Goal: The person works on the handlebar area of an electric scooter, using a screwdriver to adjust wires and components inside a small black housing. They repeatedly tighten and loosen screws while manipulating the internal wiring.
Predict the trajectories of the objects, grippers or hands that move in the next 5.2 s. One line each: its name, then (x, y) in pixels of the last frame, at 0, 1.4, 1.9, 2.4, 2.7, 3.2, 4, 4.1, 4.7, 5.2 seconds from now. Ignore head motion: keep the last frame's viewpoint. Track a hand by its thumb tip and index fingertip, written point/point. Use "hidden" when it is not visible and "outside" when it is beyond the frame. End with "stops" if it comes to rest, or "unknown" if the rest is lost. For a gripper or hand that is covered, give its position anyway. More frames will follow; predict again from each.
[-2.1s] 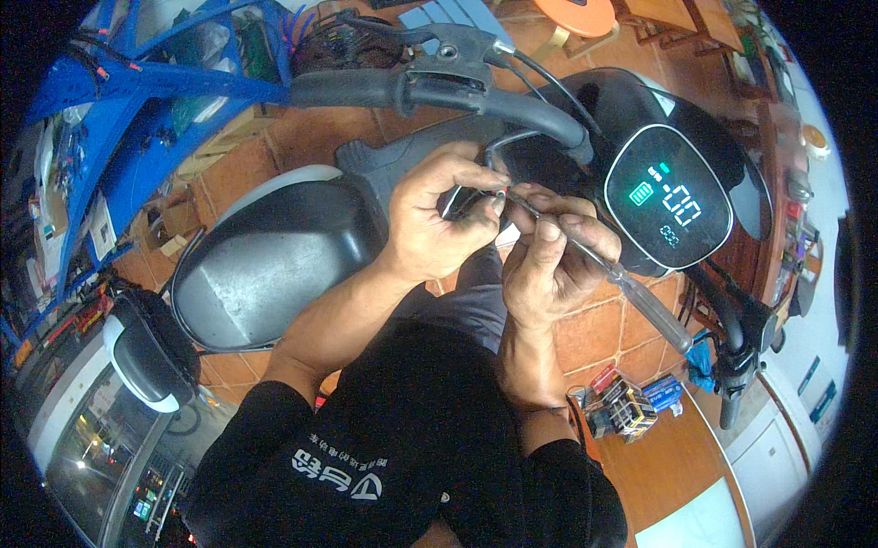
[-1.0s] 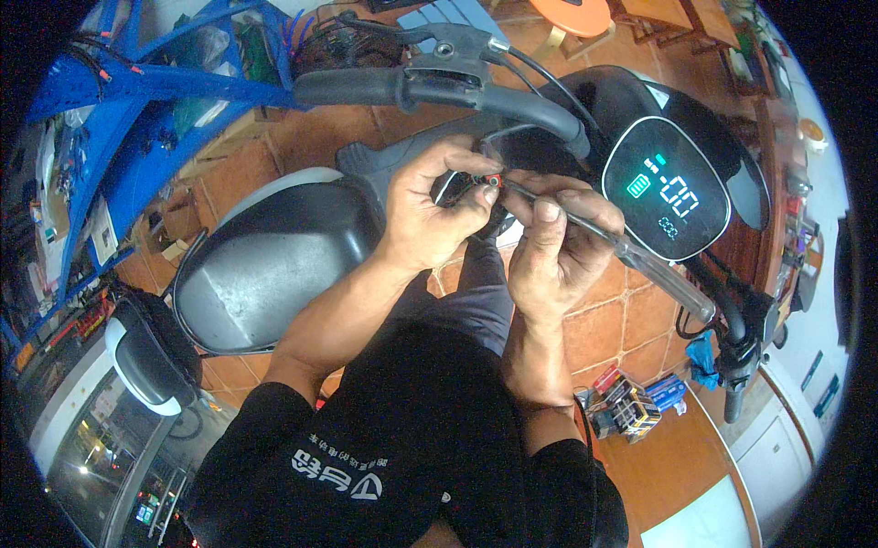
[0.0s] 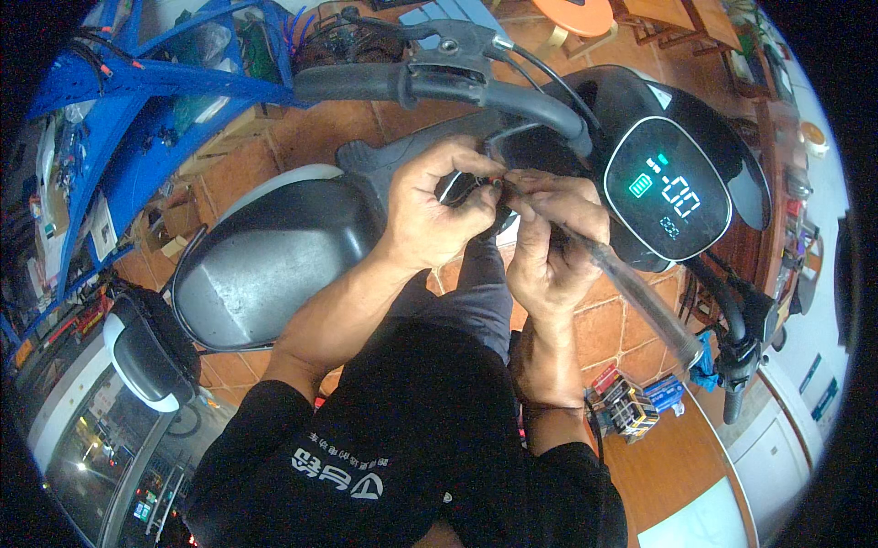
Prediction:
clear-handled screwdriver: (608, 260) (607, 251) (643, 233) (624, 190) (614, 222) (622, 155) (613, 146) (613, 145) (615, 145) (620, 200)
small black switch housing with wires: (466, 189) (463, 182) (479, 198) (477, 205) (480, 205) (473, 203) (473, 207) (473, 207) (473, 204) (467, 182)
left hand: (491, 193)/(496, 176) (490, 187)/(495, 170) (492, 179)/(494, 159) (470, 161)/(488, 152) (480, 167)/(496, 141) (484, 174)/(489, 146) (482, 161)/(490, 149) (483, 162)/(489, 148) (490, 163)/(499, 151) (499, 188)/(500, 162)
right hand: (521, 199)/(542, 198) (520, 191)/(541, 188) (563, 192)/(579, 178) (541, 171)/(552, 153) (534, 181)/(542, 160) (546, 150)/(542, 137) (546, 143)/(541, 129) (543, 142)/(540, 130) (541, 142)/(537, 133) (548, 185)/(547, 174)

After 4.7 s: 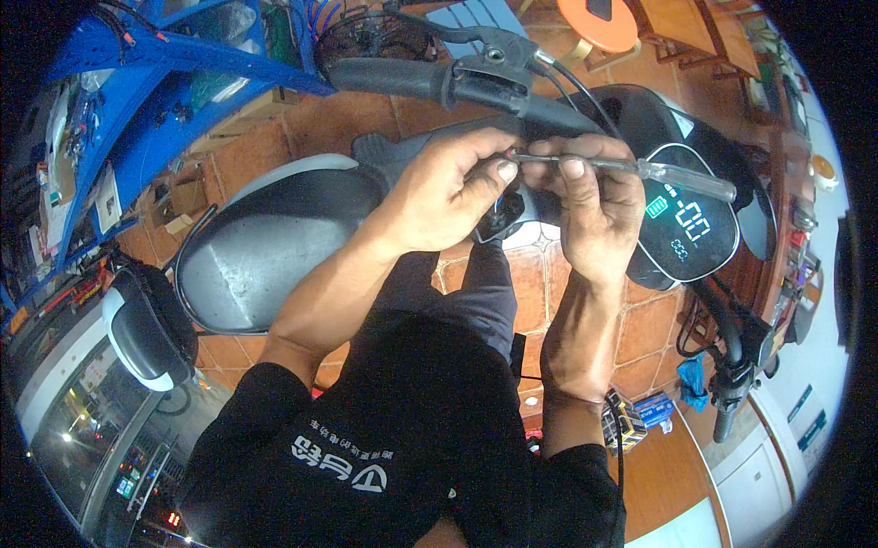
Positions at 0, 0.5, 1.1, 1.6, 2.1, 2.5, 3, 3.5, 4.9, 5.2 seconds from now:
clear-handled screwdriver: (641, 169) (639, 220) (615, 182) (614, 194) (615, 215) (607, 214) (611, 207) (619, 214) (557, 157) (574, 143)
small black switch housing with wires: (499, 210) (495, 187) (507, 188) (510, 189) (507, 188) (504, 188) (514, 190) (509, 188) (499, 198) (499, 191)
left hand: (521, 171)/(529, 160) (525, 196)/(528, 171) (525, 197)/(533, 165) (532, 196)/(534, 166) (533, 196)/(535, 165) (529, 195)/(531, 168) (534, 195)/(534, 165) (535, 197)/(542, 168) (468, 171)/(494, 142) (463, 163)/(499, 144)
right hand: (573, 158)/(569, 148) (573, 199)/(573, 188) (543, 185)/(548, 171) (544, 188)/(547, 175) (541, 187)/(545, 177) (539, 188)/(542, 178) (542, 188)/(548, 169) (562, 192)/(565, 172) (526, 189)/(531, 163) (522, 188)/(531, 157)

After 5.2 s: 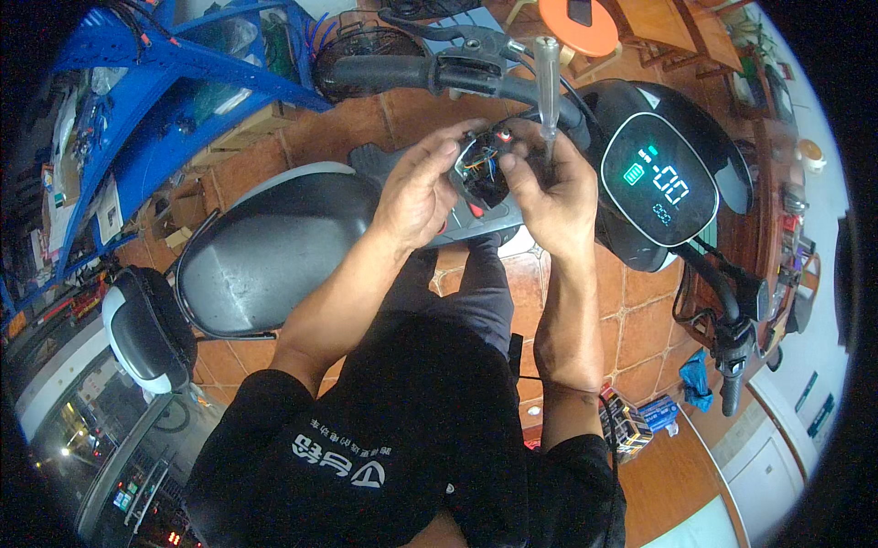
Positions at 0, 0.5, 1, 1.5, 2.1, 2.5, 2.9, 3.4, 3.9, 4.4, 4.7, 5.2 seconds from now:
clear-handled screwdriver: (549, 121) (539, 113) (530, 123) (540, 126) (556, 123) (525, 120) (525, 117) (463, 130) (447, 130) (448, 117) (453, 117) (445, 124)
small black switch housing with wires: (484, 169) (483, 165) (480, 167) (478, 169) (486, 164) (482, 167) (479, 158) (472, 162) (468, 158) stops
left hand: (449, 142)/(482, 128) (446, 141)/(474, 125) (454, 146)/(476, 124) (443, 147)/(475, 128) (449, 145)/(479, 124) (445, 146)/(477, 126) (431, 130)/(478, 120) (428, 130)/(466, 121) (420, 129)/(463, 117) (413, 118)/(461, 109) (411, 118)/(464, 114) (418, 121)/(468, 120)
right hand: (505, 165)/(511, 136) (503, 150)/(502, 141) (494, 177)/(491, 158) (493, 176)/(493, 158) (506, 142)/(512, 125) (485, 155)/(499, 129) (488, 146)/(502, 123) (488, 150)/(486, 130) (483, 150)/(478, 128) (481, 142)/(473, 116) (483, 141)/(477, 116) (479, 143)/(482, 127)

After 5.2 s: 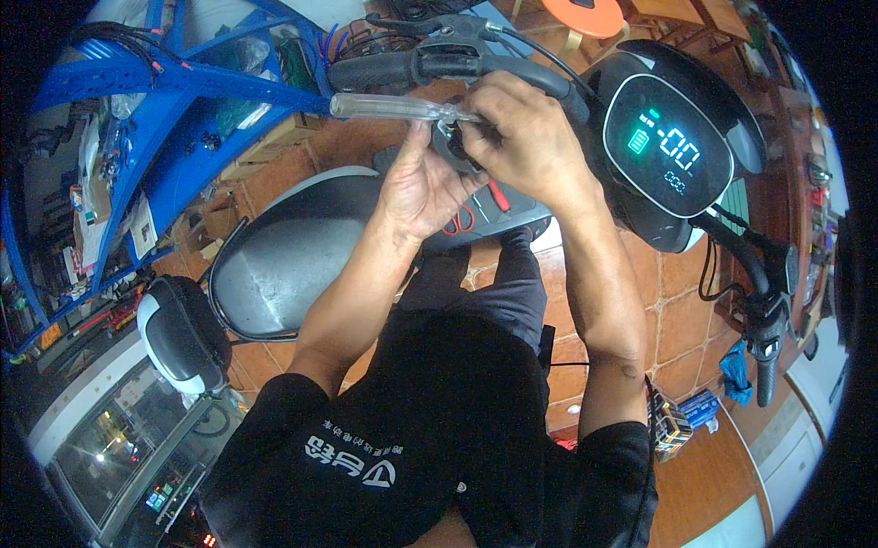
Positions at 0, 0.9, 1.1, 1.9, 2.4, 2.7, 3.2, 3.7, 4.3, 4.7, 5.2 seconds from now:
clear-handled screwdriver: (436, 112) (464, 91) (478, 90) (452, 102) (421, 120) (456, 108) (569, 194) (535, 198) (521, 198) (531, 207) (554, 173)
right hand: (472, 127)/(472, 111) (470, 122)/(477, 101) (473, 126)/(482, 105) (471, 126)/(476, 111) (470, 132)/(472, 120) (478, 132)/(474, 110) (515, 159)/(506, 151) (483, 163)/(490, 154) (473, 160)/(481, 149) (480, 163)/(490, 154) (491, 147)/(498, 141)

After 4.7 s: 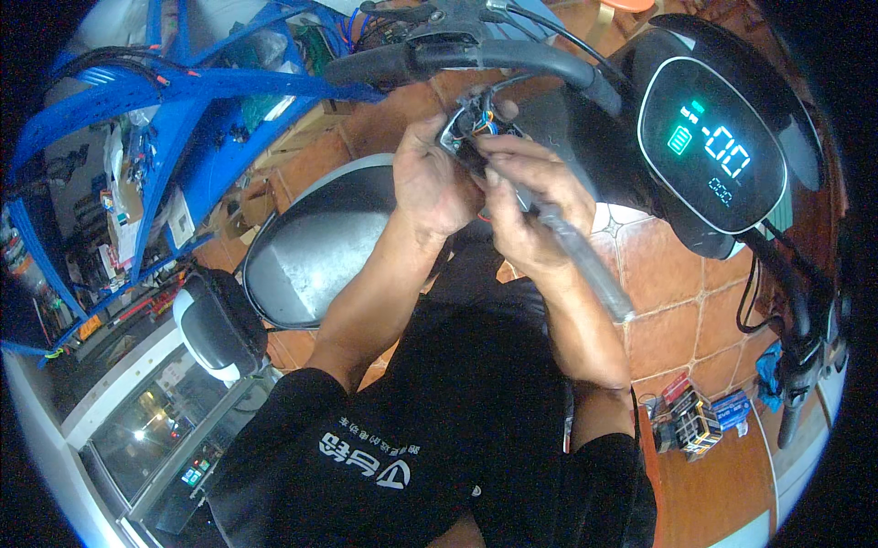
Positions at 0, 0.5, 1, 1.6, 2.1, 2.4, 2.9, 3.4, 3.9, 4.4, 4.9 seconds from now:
clear-handled screwdriver: (551, 219) (580, 177) (565, 185) (560, 199) (547, 204) (596, 189) (621, 158) (537, 134) (522, 130) (644, 161) (601, 189)
left hand: (427, 114)/(484, 87) (429, 114)/(482, 89) (428, 113)/(478, 86) (429, 105)/(479, 85) (433, 103)/(485, 88) (435, 99)/(492, 87) (433, 100)/(492, 95) (436, 97)/(489, 95) (433, 102)/(480, 100) (424, 87)/(501, 93) (432, 100)/(498, 98)
right hand: (492, 168)/(502, 158) (506, 147)/(514, 140) (498, 148)/(506, 142) (494, 156)/(506, 148) (492, 157)/(501, 152) (514, 145)/(524, 136) (536, 127)/(530, 108) (484, 143)/(489, 122) (489, 136)/(489, 118) (612, 122)/(555, 97) (525, 146)/(531, 146)

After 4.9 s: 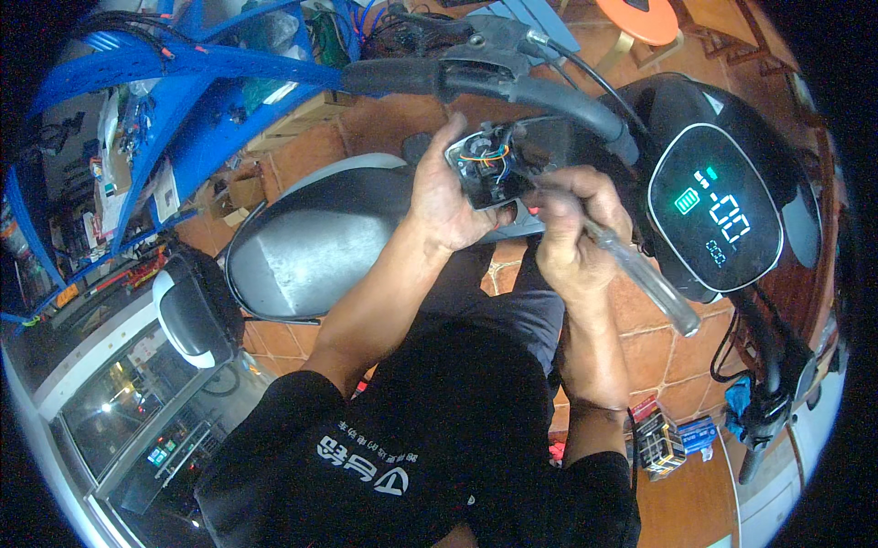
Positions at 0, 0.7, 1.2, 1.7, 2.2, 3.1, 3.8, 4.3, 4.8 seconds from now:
clear-handled screwdriver: (606, 240) (613, 237) (612, 224) (546, 281) (534, 272) (600, 202) (580, 227) (562, 236) (546, 244)
left hand: (447, 117)/(515, 127) (433, 122)/(515, 132) (438, 122)/(515, 129) (442, 131)/(514, 136) (441, 134)/(511, 137) (432, 130)/(492, 120) (431, 125)/(490, 118) (434, 125)/(483, 116) (438, 120)/(500, 119)
right hand: (540, 187)/(545, 186) (539, 193)/(550, 173) (526, 184)/(539, 168) (495, 215)/(507, 206) (486, 211)/(500, 201) (526, 173)/(530, 162) (510, 186)/(522, 170) (501, 185)/(518, 177) (493, 185)/(507, 173)

